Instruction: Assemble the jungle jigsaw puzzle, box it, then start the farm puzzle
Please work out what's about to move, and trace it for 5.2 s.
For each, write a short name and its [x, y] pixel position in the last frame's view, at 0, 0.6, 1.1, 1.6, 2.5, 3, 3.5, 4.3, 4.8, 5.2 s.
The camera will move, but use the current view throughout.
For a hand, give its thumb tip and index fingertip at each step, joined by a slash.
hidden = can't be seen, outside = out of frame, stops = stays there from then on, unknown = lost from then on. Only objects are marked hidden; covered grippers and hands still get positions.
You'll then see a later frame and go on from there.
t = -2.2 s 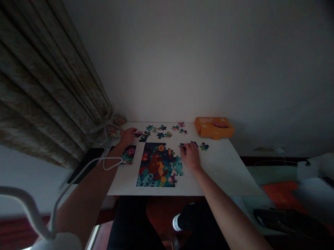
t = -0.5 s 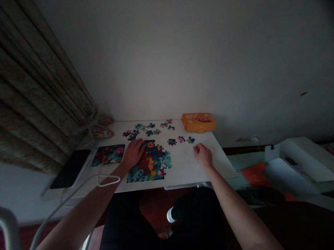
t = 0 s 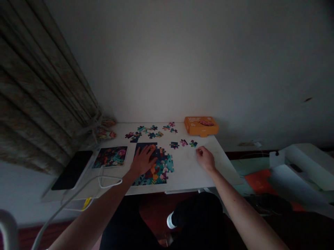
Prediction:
dark blue and teal puzzle piece: [154, 128] [154, 128] [154, 128] [154, 128] [154, 128] [156, 128] [162, 131] [166, 129] stops
left hand: [155, 158]/[156, 148] [155, 153]/[155, 148] [141, 129]/[138, 124] [146, 131]/[144, 125] [154, 129]/[153, 124] [158, 129]/[157, 125] [161, 133]/[159, 133] [155, 152]/[157, 147] [150, 160]/[153, 152] [148, 160]/[152, 153]
right hand: [197, 150]/[196, 151] [173, 146]/[173, 144] [174, 145]/[174, 143] [173, 145]/[174, 144] [172, 145]/[174, 144] [172, 145]/[173, 143] [172, 144]/[174, 143] [173, 145]/[173, 146] [173, 145]/[173, 147] [166, 133]/[166, 130]

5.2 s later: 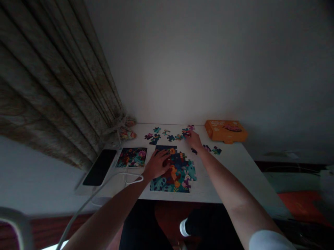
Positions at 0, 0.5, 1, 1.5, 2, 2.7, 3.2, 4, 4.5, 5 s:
white and pale green corner puzzle piece: [166, 132] [166, 132] [166, 132] [166, 132] [166, 132] [166, 132] [185, 139] [203, 179] [204, 181] [207, 177]
left hand: [168, 164]/[172, 156] [168, 165]/[172, 156] [169, 165]/[173, 155] [168, 164]/[172, 156] [168, 164]/[172, 156] [167, 164]/[172, 156] [168, 162]/[171, 156] [169, 161]/[171, 154] [170, 161]/[171, 155] [158, 134]/[155, 131]
right hand: [186, 136]/[185, 133] [153, 140]/[156, 136] [145, 140]/[146, 132] [183, 130]/[186, 128] [186, 135]/[186, 130] [166, 136]/[166, 129] [187, 138]/[188, 133] [205, 179]/[205, 176] [202, 181]/[203, 175] [204, 177]/[204, 172]

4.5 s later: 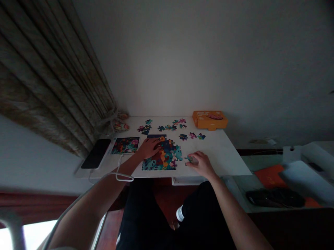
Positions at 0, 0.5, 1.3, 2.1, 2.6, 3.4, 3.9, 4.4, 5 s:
teal puzzle piece: [149, 122] [149, 122] [151, 122] [169, 127] [197, 152] [197, 147] stops
left hand: [160, 147]/[161, 142] [149, 125]/[147, 122] [153, 123]/[150, 118] [169, 130]/[168, 130] [191, 157]/[196, 155] [166, 160]/[167, 151] [163, 158]/[165, 153] stops
right hand: [188, 161]/[188, 157] [189, 157]/[189, 154] [188, 158]/[189, 154] [190, 156]/[190, 153] [195, 155]/[194, 149] [196, 147]/[197, 144] [182, 129]/[186, 127] [180, 130]/[183, 127] [181, 131]/[179, 128]

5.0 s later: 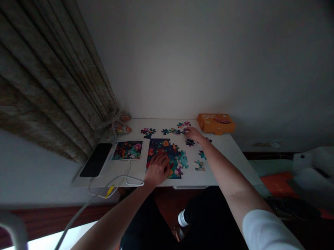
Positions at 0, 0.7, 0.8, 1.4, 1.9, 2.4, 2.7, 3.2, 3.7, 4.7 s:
pink and teal puzzle piece: [186, 131] [198, 158] [194, 160] [184, 167] [183, 167] [182, 166] [181, 166] [186, 169] [186, 169] hidden
left hand: [167, 165]/[171, 161] [168, 163]/[170, 159] [168, 161]/[171, 158] [178, 174]/[181, 167] [177, 174]/[181, 168] [177, 173]/[180, 168] [177, 174]/[180, 167] [179, 177]/[184, 171] [179, 177]/[184, 171] [186, 179]/[190, 171]
right hand: [186, 135]/[184, 132] [197, 161]/[194, 154] [194, 163]/[191, 155] [187, 166]/[184, 165] [186, 169]/[182, 164] [185, 170]/[181, 163] [184, 172]/[179, 165] [199, 165]/[202, 159] [199, 168]/[200, 162] [193, 171]/[193, 164]

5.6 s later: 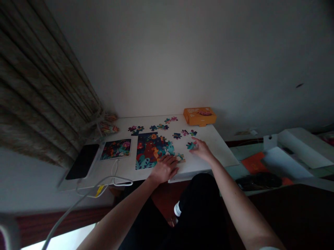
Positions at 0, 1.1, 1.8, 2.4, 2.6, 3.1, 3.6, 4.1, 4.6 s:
teal puzzle piece: [191, 146] [182, 147] [178, 149] stops
left hand: [178, 169]/[180, 162] [177, 168]/[179, 163] [177, 168]/[179, 163] [177, 168]/[179, 162] [177, 168]/[179, 163] [176, 167]/[179, 161] [177, 163]/[179, 156] stops
right hand: [191, 150]/[191, 139] [181, 146]/[184, 143] [178, 148]/[178, 147] [179, 152]/[175, 151] [179, 157]/[175, 155] [179, 157]/[176, 155] [180, 157]/[177, 155] [187, 148]/[185, 147] [191, 137]/[192, 131]

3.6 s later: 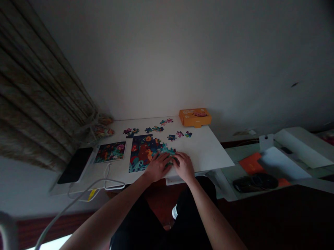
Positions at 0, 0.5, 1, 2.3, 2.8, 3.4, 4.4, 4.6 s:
navy and green puzzle piece: [188, 134] [188, 134] [188, 136] [181, 150] [179, 152] stops
left hand: [171, 166]/[173, 158] [170, 165]/[173, 159] [170, 165]/[172, 160] [170, 166]/[173, 160] [170, 165]/[173, 160] [169, 165]/[172, 160] [156, 136]/[156, 130] [155, 130]/[154, 125]
right hand: [174, 159]/[171, 157] [182, 150]/[180, 149] [186, 138]/[188, 132] [180, 152]/[179, 148] [180, 153]/[177, 150] [179, 155]/[176, 151] [179, 152]/[178, 150] [179, 151]/[179, 151]

